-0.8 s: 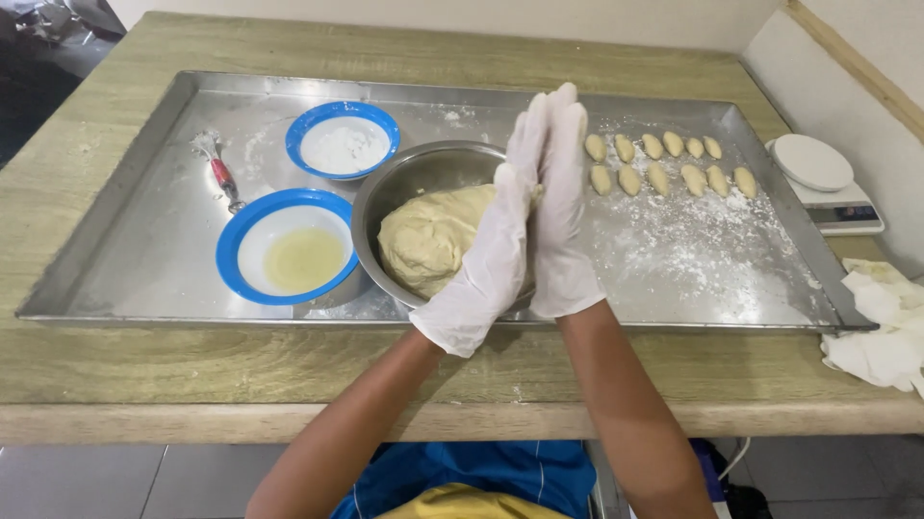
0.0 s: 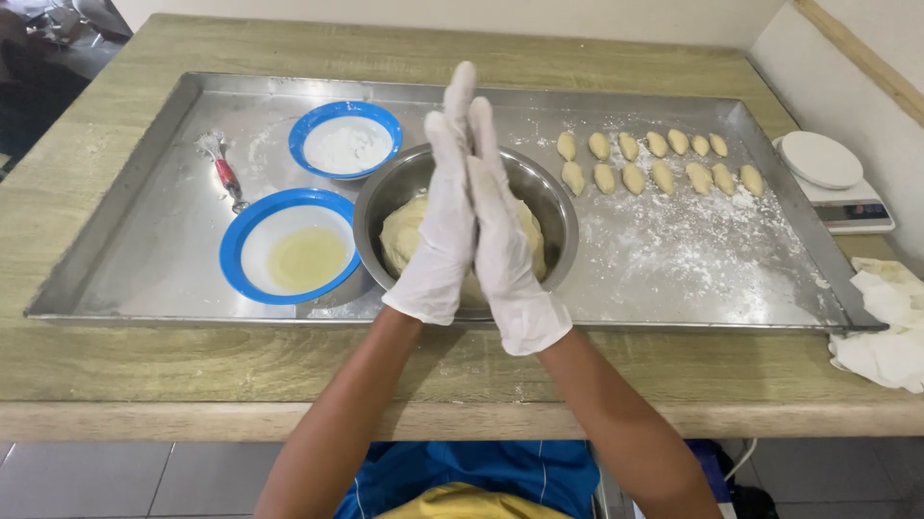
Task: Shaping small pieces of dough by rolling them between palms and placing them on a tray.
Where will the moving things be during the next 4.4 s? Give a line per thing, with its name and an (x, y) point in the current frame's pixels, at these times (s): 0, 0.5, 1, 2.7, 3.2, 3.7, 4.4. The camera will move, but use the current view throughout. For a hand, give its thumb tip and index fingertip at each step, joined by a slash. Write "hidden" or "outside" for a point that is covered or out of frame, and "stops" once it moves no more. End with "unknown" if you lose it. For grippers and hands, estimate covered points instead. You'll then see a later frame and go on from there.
small oval dough piece: hidden hidden hidden (485, 182) (497, 178) (510, 174) (512, 206)
left hand: (428, 137)/(436, 61) (550, 191)/(557, 103) (405, 122)/(434, 47) (428, 131)/(496, 134) (433, 130)/(479, 89) (479, 140)/(511, 157) (479, 126)/(479, 150)
right hand: (488, 160)/(487, 107) (581, 113)/(569, 74) (483, 170)/(470, 112) (491, 108)/(471, 108) (526, 140)/(464, 75) (529, 66)/(517, 62) (501, 153)/(486, 177)

